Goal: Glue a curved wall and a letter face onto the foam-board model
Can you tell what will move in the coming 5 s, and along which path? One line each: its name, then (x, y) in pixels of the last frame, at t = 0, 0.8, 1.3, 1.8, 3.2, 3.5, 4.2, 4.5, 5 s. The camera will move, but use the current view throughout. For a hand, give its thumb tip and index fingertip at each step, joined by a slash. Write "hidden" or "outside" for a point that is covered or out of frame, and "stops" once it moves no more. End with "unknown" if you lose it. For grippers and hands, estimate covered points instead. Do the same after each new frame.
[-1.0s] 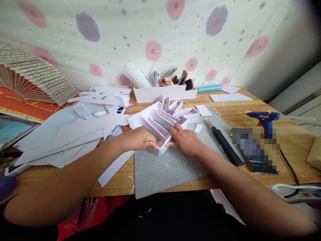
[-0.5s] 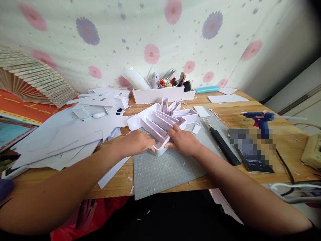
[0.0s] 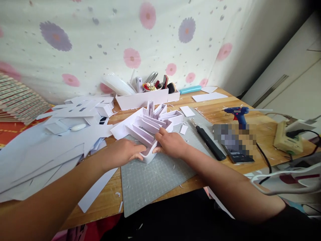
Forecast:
curved white foam-board strip: (153, 150) (153, 151) (148, 139) (144, 126) hidden hidden (119, 127) stops
blue hot glue gun: (238, 113) (238, 113) (238, 112) (238, 110) (162, 96) (155, 86) (173, 84) (171, 86) (172, 86)
right hand: (150, 149)/(157, 140) (150, 149)/(157, 140) (227, 101)/(225, 110) (236, 118)/(237, 119) (152, 104)/(157, 105) (146, 93)/(153, 102) (161, 96)/(165, 100) (160, 97)/(164, 101) (160, 99)/(164, 102)

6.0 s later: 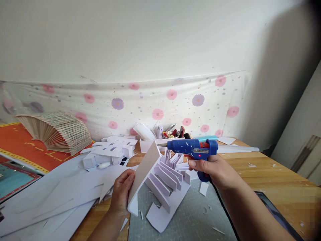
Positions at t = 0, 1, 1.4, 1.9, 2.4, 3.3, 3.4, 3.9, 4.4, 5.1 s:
curved white foam-board strip: (144, 173) (142, 171) (142, 171) (141, 170) (145, 169) (144, 169) (144, 169) (142, 168) (140, 168) (137, 166)
blue hot glue gun: (195, 149) (197, 150) (198, 151) (198, 151) (190, 152) (186, 153) (185, 154) (181, 158) (178, 163) (171, 171)
right hand: (187, 162)/(187, 162) (188, 165)/(186, 163) (189, 168)/(189, 166) (187, 164)/(191, 166) (181, 159)/(189, 165) (178, 161)/(185, 168) (178, 162)/(185, 169) (174, 166)/(184, 173) (170, 171)/(180, 178) (166, 179)/(174, 185)

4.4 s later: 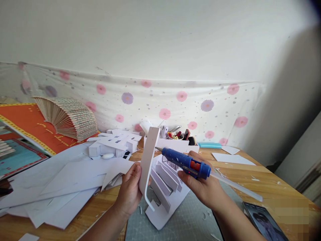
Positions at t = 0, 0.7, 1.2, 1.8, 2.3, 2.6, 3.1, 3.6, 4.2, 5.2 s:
curved white foam-board strip: (147, 162) (144, 160) (142, 159) (143, 159) (140, 159) (139, 159) (136, 158) stops
blue hot glue gun: (188, 163) (179, 169) (178, 171) (177, 171) (173, 175) (171, 178) (168, 181) (168, 183) (167, 184) (166, 185)
left hand: (142, 164)/(143, 173) (139, 163)/(139, 171) (138, 161)/(140, 170) (138, 162)/(139, 170) (135, 161)/(140, 169) (134, 161)/(137, 169) (132, 160)/(136, 166) (132, 160)/(135, 166) (131, 159)/(134, 168) (131, 157)/(134, 162)
right hand: (180, 169)/(189, 177) (175, 176)/(181, 183) (173, 179)/(181, 185) (172, 178)/(181, 184) (171, 185)/(178, 190) (170, 188)/(177, 192) (168, 191)/(178, 195) (168, 193)/(177, 196) (169, 195)/(176, 196) (170, 196)/(176, 197)

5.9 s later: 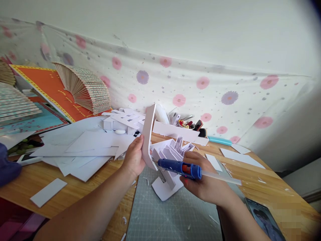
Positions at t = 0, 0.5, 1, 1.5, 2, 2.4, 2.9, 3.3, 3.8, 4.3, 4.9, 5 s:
curved white foam-board strip: (147, 135) (150, 137) (148, 136) (146, 135) (144, 134) (143, 133) (143, 133) (147, 136) (150, 137) (151, 139) (154, 140) (154, 140)
left hand: (146, 133)/(146, 138) (149, 134)/(151, 139) (148, 133)/(150, 138) (144, 134)/(148, 135) (142, 134)/(147, 134) (141, 133)/(146, 134) (141, 132)/(143, 138) (144, 134)/(147, 139) (147, 135)/(150, 140) (150, 137)/(152, 142) (152, 138)/(152, 145) (153, 139)/(154, 145)

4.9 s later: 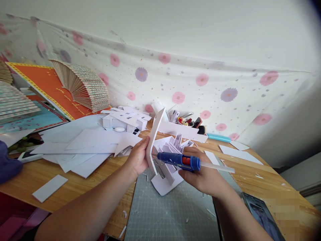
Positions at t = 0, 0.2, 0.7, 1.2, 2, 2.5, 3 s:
curved white foam-board strip: (152, 137) (153, 137) (154, 138) (155, 138) (163, 138) (168, 139) (177, 149)
blue hot glue gun: (180, 161) (181, 160) (182, 157) (184, 155) (289, 163) (291, 173) (294, 187)
right hand: (183, 171)/(189, 172) (183, 170)/(190, 171) (182, 167)/(190, 169) (183, 162)/(191, 166) (272, 163)/(281, 170) unknown

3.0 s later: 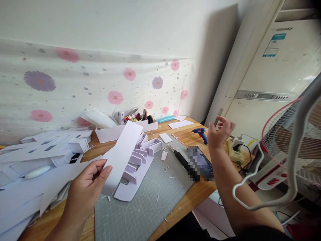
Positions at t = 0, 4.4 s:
curved white foam-board strip: (122, 155) (140, 178)
left hand: (113, 166)/(111, 162) (117, 187)/(123, 193)
right hand: (210, 122)/(214, 116) (141, 174)/(145, 170)

